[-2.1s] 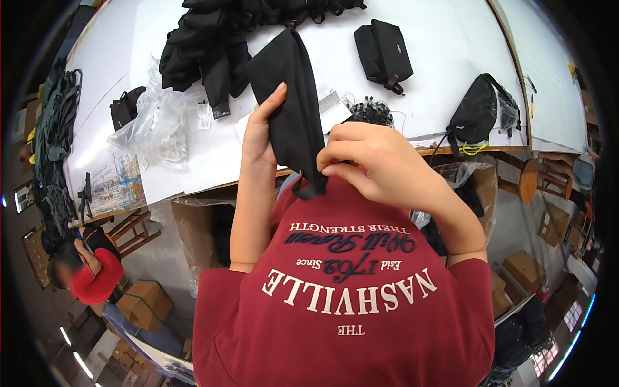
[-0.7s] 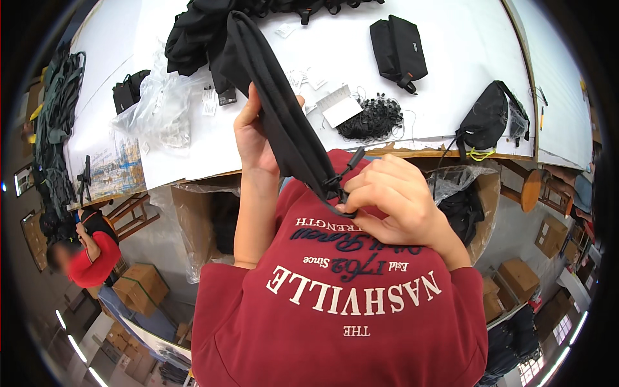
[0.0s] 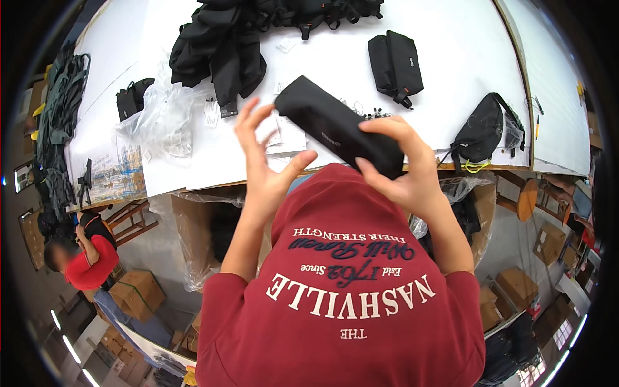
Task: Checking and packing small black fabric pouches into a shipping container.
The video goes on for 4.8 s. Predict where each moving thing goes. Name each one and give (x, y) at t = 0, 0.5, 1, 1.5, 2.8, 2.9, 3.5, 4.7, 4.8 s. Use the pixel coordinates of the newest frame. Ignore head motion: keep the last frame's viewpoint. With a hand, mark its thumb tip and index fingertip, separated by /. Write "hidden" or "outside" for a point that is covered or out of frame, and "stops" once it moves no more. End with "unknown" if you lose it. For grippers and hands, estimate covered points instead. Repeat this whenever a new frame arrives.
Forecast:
black fabric pouch: (339, 128) (336, 184) (341, 227) (345, 244) (423, 66) stops
black fabric pouch: hidden hidden hidden hidden hidden hidden (220, 20) (338, 163) (339, 172)
left hand: (309, 146)/(281, 104) (296, 184)/(297, 160) (283, 247)/(285, 233) (296, 226)/(278, 226) (333, 119)/(325, 98) (304, 84)/(289, 65) (228, 33)/(226, 15) (302, 184)/(311, 158) (303, 192)/(313, 171)
right hand: (365, 164)/(363, 129) (378, 205)/(384, 172) (397, 250)/(402, 234) (401, 232)/(409, 221) (375, 122)/(379, 120) (381, 126)/(384, 124) (350, 109)/(347, 101) (382, 177)/(375, 154) (388, 191)/(385, 175)

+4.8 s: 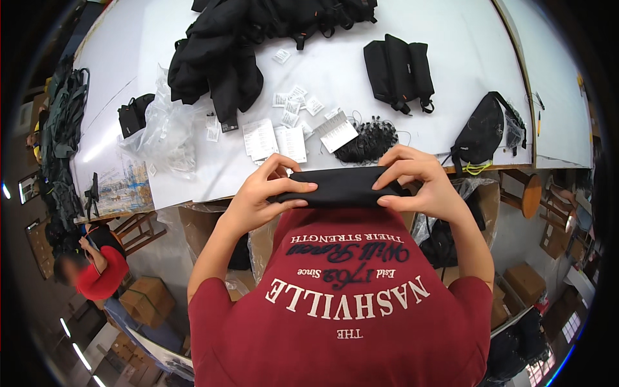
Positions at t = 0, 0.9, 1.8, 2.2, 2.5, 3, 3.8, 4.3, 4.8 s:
black fabric pouch: (337, 188) (351, 240) (346, 202) (349, 204) (353, 204) (347, 237) (348, 185) (327, 166) (307, 140)
left hand: (303, 207)/(312, 187) (318, 235)/(308, 224) (314, 179)/(320, 175) (304, 209)/(308, 197) (308, 219)/(312, 202) (309, 241)/(301, 221) (305, 164)/(317, 156) (291, 167)/(282, 124) (293, 128)/(306, 121)
right hand: (384, 204)/(381, 189) (391, 239)/(403, 222) (390, 196)/(388, 173) (406, 204)/(409, 198) (403, 217)/(407, 208) (395, 234)/(405, 219) (388, 170)/(375, 156) (381, 167)/(364, 163) (364, 195)/(366, 166)

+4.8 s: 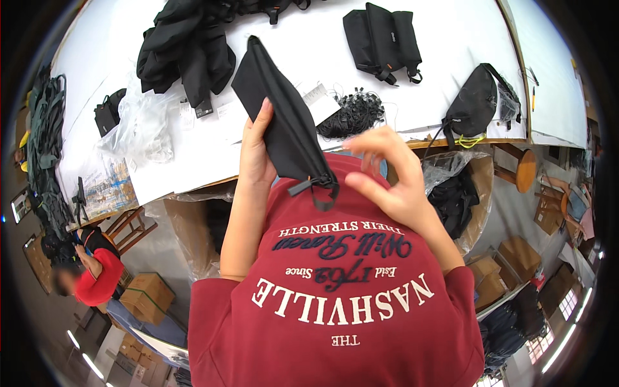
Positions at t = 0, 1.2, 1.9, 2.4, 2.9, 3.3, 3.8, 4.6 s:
black fabric pouch: (282, 116) (307, 149) (312, 143) (326, 151) (290, 128) (290, 127) (272, 121) (304, 143)
left hand: (265, 105)/(280, 96) (312, 155)/(325, 134) (310, 134)/(311, 107) (325, 152)/(315, 107) (282, 115)/(304, 118) (284, 112)/(299, 119) (268, 114)/(281, 111) (287, 161)/(264, 127)
right hand: (347, 174)/(349, 142) (327, 190)/(336, 181) (326, 178)/(338, 171) (351, 132)/(359, 129) (311, 179)/(318, 173) (308, 191)/(312, 184) (315, 183)/(314, 163) (343, 155)/(333, 138)

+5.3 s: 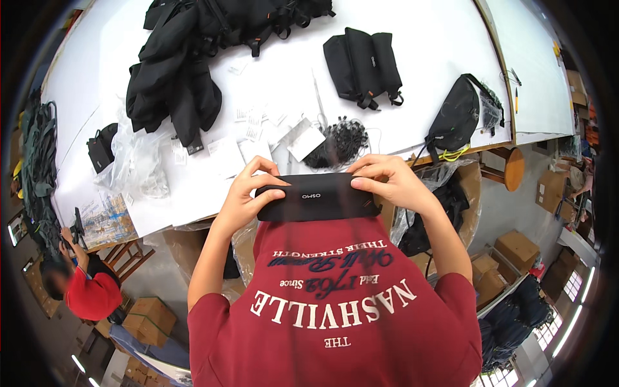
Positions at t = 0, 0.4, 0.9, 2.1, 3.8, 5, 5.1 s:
black fabric pouch: (315, 196) (401, 76) (400, 66) stops
black fabric pouch: hidden hidden hidden (298, 200) (313, 224) (300, 149) (304, 157)
left hand: (282, 195)/(286, 185) (243, 145)/(239, 136) (191, 139)/(159, 143) (264, 201)/(256, 177) (269, 213)/(270, 204) (279, 157)/(312, 151) (289, 162)/(317, 157)
right hand: (353, 186)/(348, 176) (426, 94)/(417, 90) (411, 84)/(412, 85) (355, 205)/(345, 171) (351, 200)/(352, 197) (369, 214)/(361, 187) (358, 227)/(350, 204)

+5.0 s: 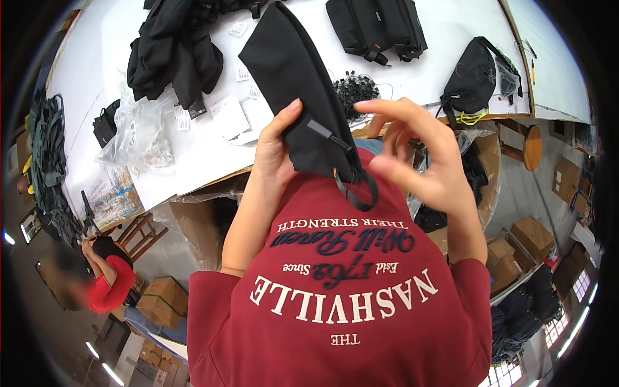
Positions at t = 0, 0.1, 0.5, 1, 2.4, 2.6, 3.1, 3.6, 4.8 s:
black fabric pouch: (300, 92) (301, 93) (303, 99) (299, 98) (364, 127) (384, 118) (449, 24) (431, 23) (433, 24)
black fabric pouch: (371, 21) (371, 21) (371, 21) (371, 21) (371, 21) (371, 21) (371, 21) (384, 9) (384, 10)
black fabric pouch: (344, 26) (344, 26) (344, 26) (344, 26) (344, 26) (344, 26) (336, 22) (368, 5) (352, 19)
left hand: (277, 100)/(314, 95) (287, 104)/(319, 101) (293, 95)/(311, 95) (281, 99)/(303, 94) (318, 132)/(327, 117) (341, 104)/(348, 105) (342, 42)/(326, 30) (397, 40)/(387, 17) outside
right hand: (378, 152)/(366, 118) (366, 169)/(354, 138) (344, 176)/(350, 166) (336, 160)/(341, 154) (386, 136)/(389, 125) (402, 138)/(405, 123) (458, 59)/(463, 36) (428, 39)/(429, 32) (445, 38)/(452, 31)

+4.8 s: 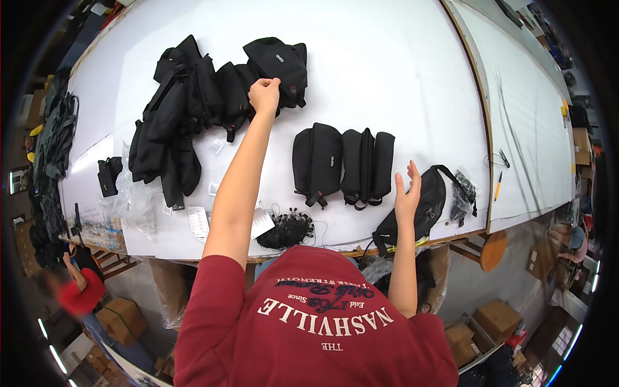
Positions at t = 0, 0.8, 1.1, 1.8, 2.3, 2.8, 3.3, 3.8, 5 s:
black fabric pouch: (278, 62) (331, 189) (312, 218) (341, 223) (281, 248) (277, 257) (286, 248) (282, 240) (250, 251)
left hand: (282, 79)/(274, 89) (327, 228)/(315, 223) (305, 250)/(297, 244) (317, 275)/(317, 272) (297, 276)/(316, 227) (284, 259)/(297, 243) (289, 255)/(302, 239) (283, 245)/(295, 232) (252, 242)/(269, 230)
right hand: (395, 175)/(409, 163) (352, 195)/(337, 190) (338, 214)/(325, 204) (360, 214)/(347, 207) (298, 249)/(318, 223) (314, 314)/(312, 304) (320, 291)/(320, 282) (326, 284)/(332, 278) (306, 313)/(306, 307)

